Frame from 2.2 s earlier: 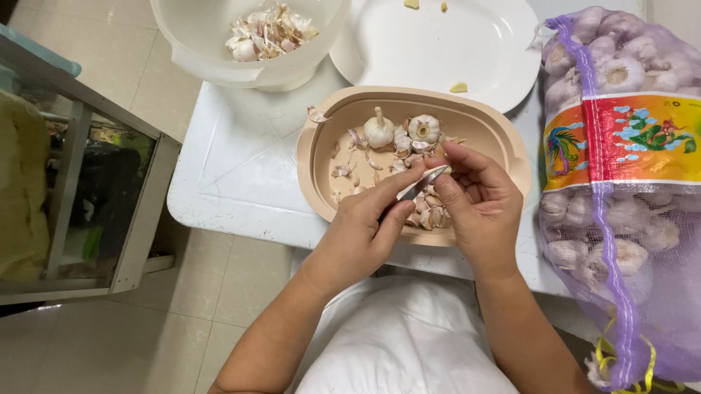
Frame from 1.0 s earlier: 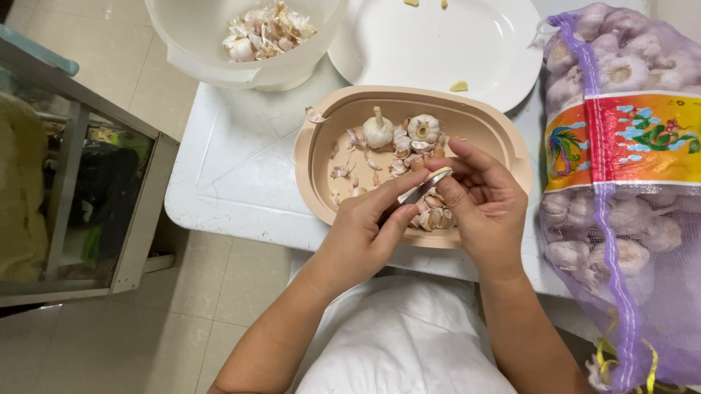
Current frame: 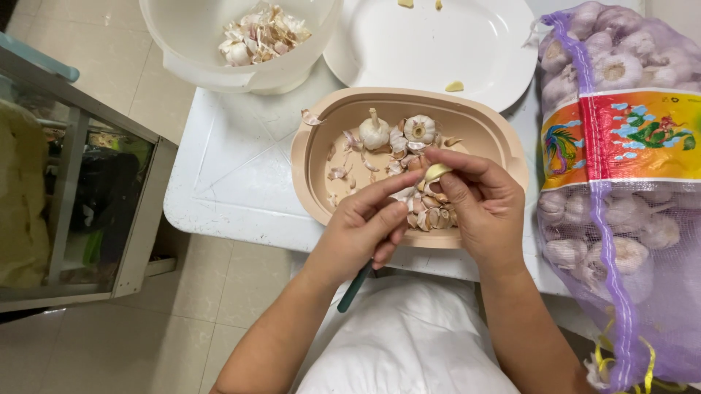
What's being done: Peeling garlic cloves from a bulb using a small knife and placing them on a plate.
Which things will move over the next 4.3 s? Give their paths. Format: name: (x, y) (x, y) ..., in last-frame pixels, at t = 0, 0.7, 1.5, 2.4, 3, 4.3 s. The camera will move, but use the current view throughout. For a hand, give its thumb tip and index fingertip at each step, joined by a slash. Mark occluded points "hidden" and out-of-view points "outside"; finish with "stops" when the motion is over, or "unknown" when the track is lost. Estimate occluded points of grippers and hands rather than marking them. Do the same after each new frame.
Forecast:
small knife with green handle: (388, 228) (388, 232) (384, 221) (374, 226) (402, 217) (383, 218)
left hand: (403, 206)/(418, 174) (398, 203)/(415, 170) (402, 201)/(412, 157) (392, 193)/(404, 156) (416, 216)/(428, 176) (401, 203)/(413, 163)
right hand: (444, 173)/(444, 153) (444, 185)/(455, 159) (428, 193)/(481, 141) (435, 186)/(522, 126) (436, 192)/(491, 137) (432, 191)/(487, 130)

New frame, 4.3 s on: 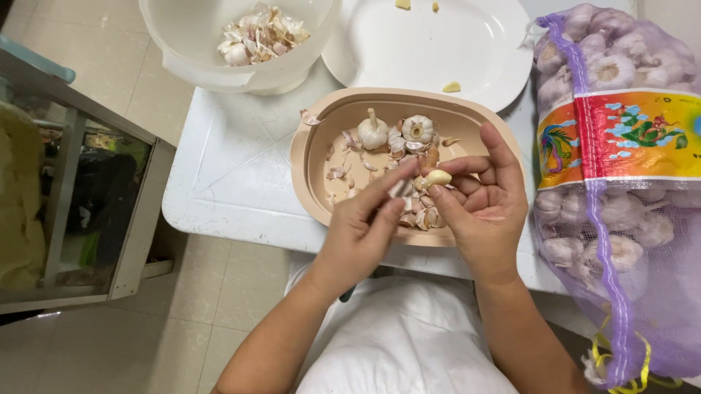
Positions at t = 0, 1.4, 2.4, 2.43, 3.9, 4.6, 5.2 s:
small knife with green handle: (384, 216) (403, 215) (403, 218) (403, 218) (402, 214) (403, 214) (400, 224)
left hand: (402, 201)/(414, 162) (417, 209)/(433, 174) (418, 216)/(437, 182) (417, 216)/(436, 184) (416, 208)/(420, 151) (419, 206)/(422, 170) (413, 202)/(416, 176)
right hand: (432, 189)/(486, 129) (440, 187)/(477, 134) (447, 194)/(454, 144) (446, 195)/(453, 145) (441, 188)/(451, 152) (435, 188)/(453, 150) (427, 184)/(451, 137)

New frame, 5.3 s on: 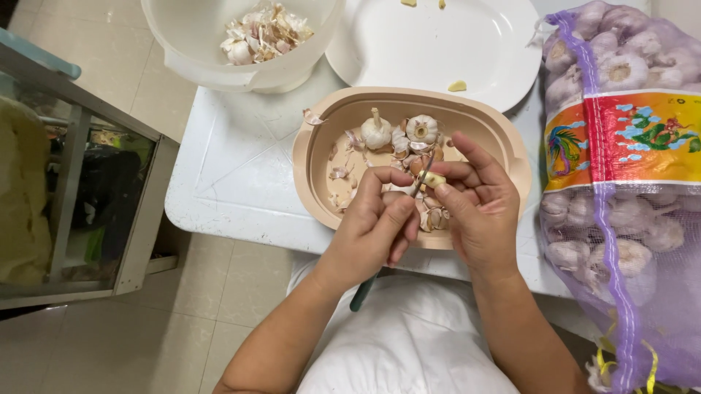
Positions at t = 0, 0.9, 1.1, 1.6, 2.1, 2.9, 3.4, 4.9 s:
small knife with green handle: (394, 231) (389, 230) (380, 223) (379, 192) (357, 168) (345, 168) (348, 173) (372, 187)
plump garlic clove: (433, 181) (427, 187) (421, 172) (412, 177) (410, 164) (370, 9) stops
left hand: (403, 198)/(408, 183) (402, 194)/(407, 193) (387, 185)/(393, 180) (401, 183)/(400, 175) (377, 161)/(370, 146) (351, 153)/(364, 117) (355, 153)/(363, 118) (382, 182)/(395, 146)
right hand: (434, 186)/(458, 135) (426, 191)/(451, 134) (422, 185)/(454, 124) (409, 192)/(451, 119) (419, 167)/(415, 150) (392, 155)/(390, 144) (413, 160)/(407, 145) (414, 157)/(416, 131)

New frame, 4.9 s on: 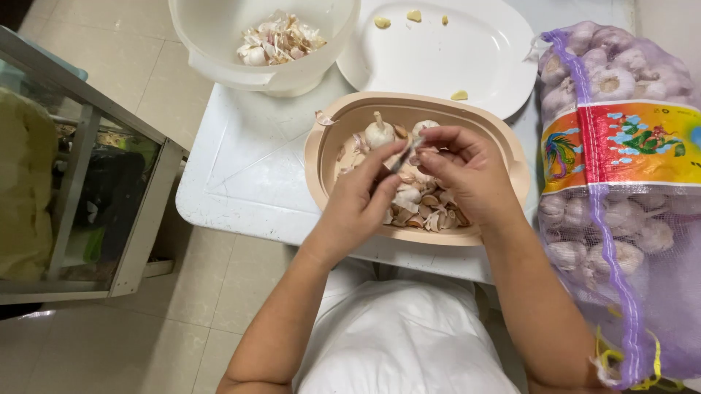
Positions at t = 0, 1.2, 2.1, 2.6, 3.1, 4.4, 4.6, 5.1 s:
small knife with green handle: (384, 182) (408, 192) (387, 165) (409, 194) (397, 191) (398, 209) (400, 214) (375, 167)
small garlic clove: (417, 147) (430, 161) (427, 167) (430, 162) (433, 157) stops
left hand: (394, 177)/(407, 143) (424, 189)/(433, 169) (395, 159)/(404, 134) (420, 191)/(422, 147) (408, 180)/(410, 137) (417, 190)/(429, 154) (416, 183)/(426, 150) (388, 154)/(391, 112)
right hand: (422, 157)/(424, 134) (432, 168)/(427, 147) (433, 168)/(430, 155) (432, 170)/(436, 150) (441, 165)/(439, 147) (434, 172)/(447, 156) (431, 169)/(444, 153) (437, 162)/(438, 145)

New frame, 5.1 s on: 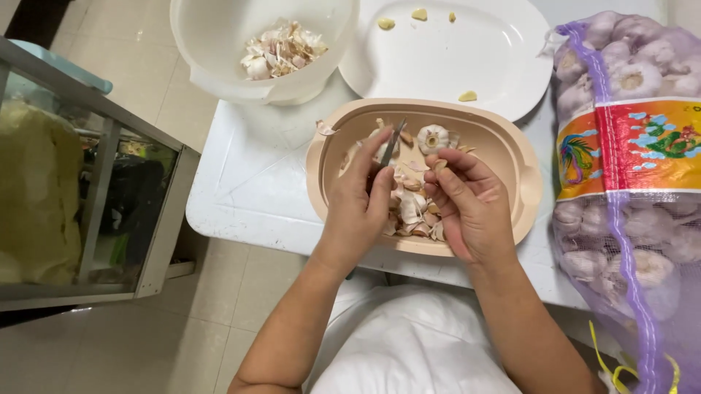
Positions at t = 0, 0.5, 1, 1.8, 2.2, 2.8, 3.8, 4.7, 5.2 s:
small knife with green handle: (375, 180) (406, 201) (405, 202) (398, 230) (408, 233) (391, 232) (398, 235) (395, 239) (427, 270)
small garlic clove: (438, 164) (439, 167) (439, 162) (436, 172) (442, 179) (454, 169) (445, 174) (441, 175) (435, 177)
left hand: (387, 166)/(389, 123) (426, 197)/(434, 155) (420, 200)/(431, 163) (413, 202)/(423, 171) (419, 209)/(433, 179) (395, 206)/(408, 170) (410, 209)/(428, 175) (406, 211)/(422, 175) (441, 251)/(461, 217)
right hand: (441, 171)/(443, 153) (439, 175)/(443, 154) (440, 178)/(449, 147) (443, 170)/(442, 162) (448, 179)/(447, 168) (463, 165)/(457, 156) (453, 174)/(445, 167) (451, 188)/(450, 164) (445, 182)/(452, 165)

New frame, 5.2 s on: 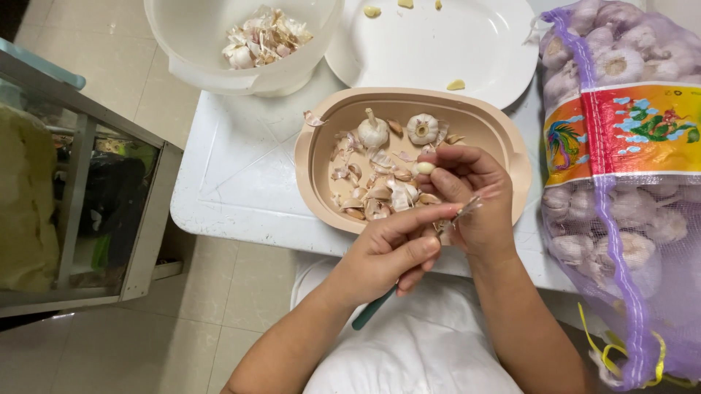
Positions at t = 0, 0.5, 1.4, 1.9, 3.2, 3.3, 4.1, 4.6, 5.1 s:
small knife with green handle: (421, 260) (356, 200) (354, 199) (375, 201) (343, 168) (342, 168) (372, 191) (378, 200) (363, 189)
small garlic clove: (425, 167) (441, 139) (395, 10) stops
large peeled garlic clove: (405, 3) (405, 3) (405, 3) (405, 3) (405, 1) (411, 4) (390, 142) (399, 151) (408, 153)
brown unpeeled garlic clove: (395, 127) (395, 127) (387, 126) (410, 146) hidden hidden hidden hidden hidden
left hand: (435, 241)/(453, 206) (366, 169)/(368, 149) (360, 163)/(365, 128) (392, 186)/(396, 148) (360, 159)/(362, 124) (362, 159)/(363, 123) (388, 185)/(381, 135) (395, 195)/(393, 148) (380, 183)/(384, 139)
right hand: (436, 172)/(442, 155) (455, 152)/(450, 134) (393, 144)/(393, 142) (410, 151)/(405, 131) (410, 6)/(404, 13) (423, 7)/(415, 6) (419, 142)/(409, 120) (420, 156)/(419, 134) (425, 163)/(425, 144)

